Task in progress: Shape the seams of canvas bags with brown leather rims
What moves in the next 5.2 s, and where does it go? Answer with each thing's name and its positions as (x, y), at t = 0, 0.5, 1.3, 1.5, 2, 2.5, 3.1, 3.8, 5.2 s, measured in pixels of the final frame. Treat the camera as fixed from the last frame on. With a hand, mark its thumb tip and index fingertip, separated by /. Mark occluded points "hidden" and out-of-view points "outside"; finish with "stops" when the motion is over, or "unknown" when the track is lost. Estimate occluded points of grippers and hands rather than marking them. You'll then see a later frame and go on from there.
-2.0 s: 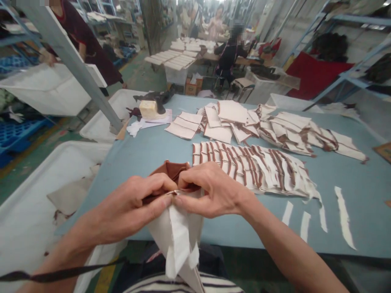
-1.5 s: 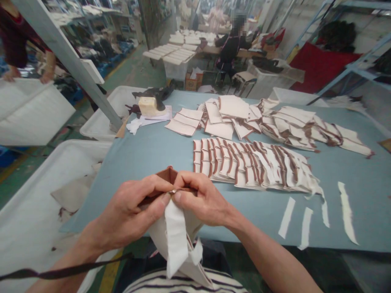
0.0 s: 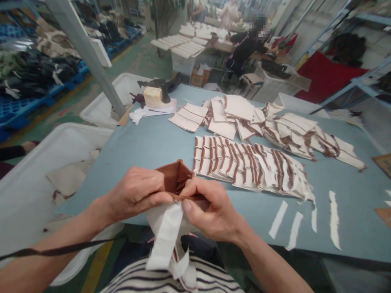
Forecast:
cream canvas bag with brown leather rim: (174, 215) (177, 223) (181, 249) (174, 254) (176, 261) (160, 249) (185, 280) (175, 260) (186, 213)
left hand: (171, 200)/(156, 203) (181, 205)/(152, 215) (194, 232)/(152, 236) (186, 221)/(154, 225) unknown
right hand: (183, 203)/(184, 209) (182, 207)/(179, 213) (183, 211)/(180, 215) (187, 206)/(182, 213) (227, 201)/(193, 210) (186, 234)/(193, 216) (188, 241)/(201, 233) (189, 213)/(193, 219) (192, 182)/(194, 183)

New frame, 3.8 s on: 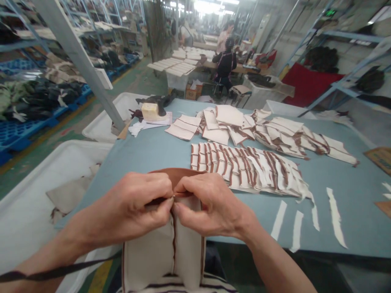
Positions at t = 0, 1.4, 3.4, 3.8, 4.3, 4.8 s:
cream canvas bag with brown leather rim: (165, 238) (176, 203) (162, 202) (177, 212) (173, 218) (168, 222)
left hand: (163, 192)/(157, 213) (165, 175)/(176, 175) (137, 168)/(129, 188) (176, 194)/(167, 189) (165, 189)/(165, 197) (158, 189)/(163, 199)
right hand: (178, 202)/(182, 207) (181, 178)/(183, 179) (183, 184)/(196, 186) (172, 188)/(182, 194) (176, 190)/(178, 195) (176, 191)/(178, 198)

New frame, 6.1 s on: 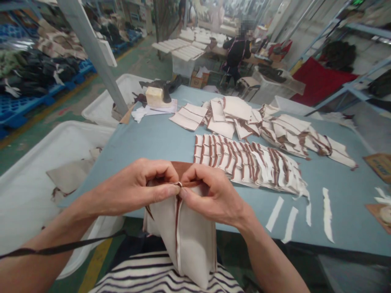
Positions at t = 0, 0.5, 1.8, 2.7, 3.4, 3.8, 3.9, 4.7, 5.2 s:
cream canvas bag with brown leather rim: (182, 223) (181, 220) (184, 210) (193, 212) (191, 208) (187, 203) (190, 201) (192, 206) (193, 212)
left hand: (175, 186)/(170, 194) (178, 184)/(178, 195) (172, 173)/(174, 179) (178, 181)/(178, 183) (180, 177)/(180, 186) (184, 180)/(166, 192) (183, 186)/(164, 200) (168, 175)/(178, 176) (196, 183)/(188, 194)
right hand: (182, 187)/(187, 192) (188, 179)/(187, 188) (183, 177)/(182, 179) (191, 184)/(192, 186) (190, 184)/(190, 187) (193, 182)/(187, 188) (197, 186)/(193, 187) (186, 199)/(208, 185) (183, 207)/(201, 176)

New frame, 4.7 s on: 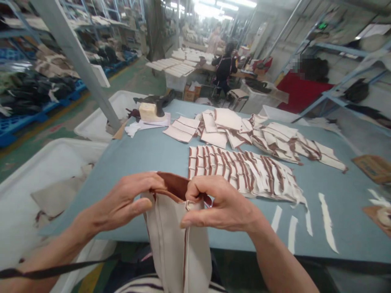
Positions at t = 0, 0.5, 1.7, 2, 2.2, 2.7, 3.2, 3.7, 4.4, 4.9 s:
cream canvas bag with brown leather rim: (178, 234) (180, 243) (189, 254) (191, 260) (192, 262) (199, 269) (202, 268) (207, 264) (203, 256) (200, 246)
left hand: (154, 202)/(167, 198) (183, 207)/(175, 220) (190, 210)/(183, 225) (190, 214)/(184, 232) (188, 217)/(186, 233) (197, 219)/(194, 233) (196, 215)/(194, 233) (194, 213)/(190, 228) (192, 211)/(188, 224) (195, 201)/(198, 211)
right hand: (170, 229)/(195, 209) (166, 239)/(189, 199) (190, 215)/(200, 218) (196, 216)/(206, 222) (198, 218)/(208, 224) (198, 223)/(211, 227) (202, 218)/(209, 223) (204, 216)/(208, 222) (200, 213)/(203, 220) (200, 203)/(206, 207)

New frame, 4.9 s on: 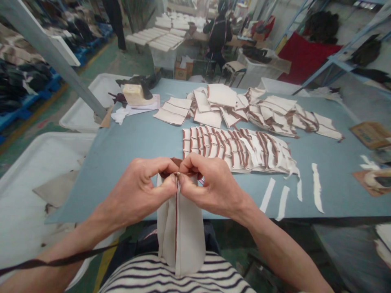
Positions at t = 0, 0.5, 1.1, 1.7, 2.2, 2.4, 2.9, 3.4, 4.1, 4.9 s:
cream canvas bag with brown leather rim: (180, 217) (179, 215) (181, 216) (181, 220) (180, 219) (181, 218) (174, 212) (172, 207) stops
left hand: (174, 177)/(179, 186) (175, 177)/(171, 189) (180, 181)/(175, 192) (178, 188)/(170, 196) (181, 186)/(163, 192) (179, 188)/(163, 193) (176, 181)/(162, 192) (174, 176)/(160, 190) (174, 175)/(164, 185) (174, 173)/(167, 185)
right hand: (181, 178)/(187, 181) (178, 177)/(186, 178) (180, 182)/(185, 181) (181, 183)/(186, 187) (181, 180)/(184, 182) (181, 179)/(183, 182) (182, 183)/(184, 190) (181, 177)/(181, 184) (178, 177)/(181, 180) (178, 178)/(183, 180)

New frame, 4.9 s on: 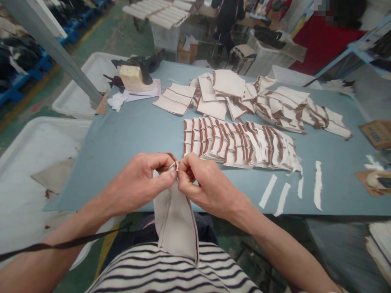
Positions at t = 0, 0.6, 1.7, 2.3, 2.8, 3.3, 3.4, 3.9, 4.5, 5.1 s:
cream canvas bag with brown leather rim: (175, 210) (180, 211) (178, 209) (178, 200) (178, 200) (178, 203) (179, 203) (177, 202) (179, 201) (178, 193)
left hand: (176, 172)/(168, 184) (179, 179)/(170, 190) (177, 168)/(171, 182) (176, 164)/(173, 177) (176, 165)/(173, 181) (177, 164)/(171, 181) (177, 164)/(170, 180) (174, 164)/(170, 180) (178, 162)/(171, 177) (172, 164)/(162, 177)
right hand: (180, 176)/(185, 179) (174, 178)/(185, 186) (186, 167)/(186, 173) (185, 169)/(187, 174) (186, 166)/(186, 173) (183, 164)/(183, 171) (184, 164)/(186, 172) (184, 164)/(185, 171) (187, 159)/(189, 166) (195, 173)/(198, 170)

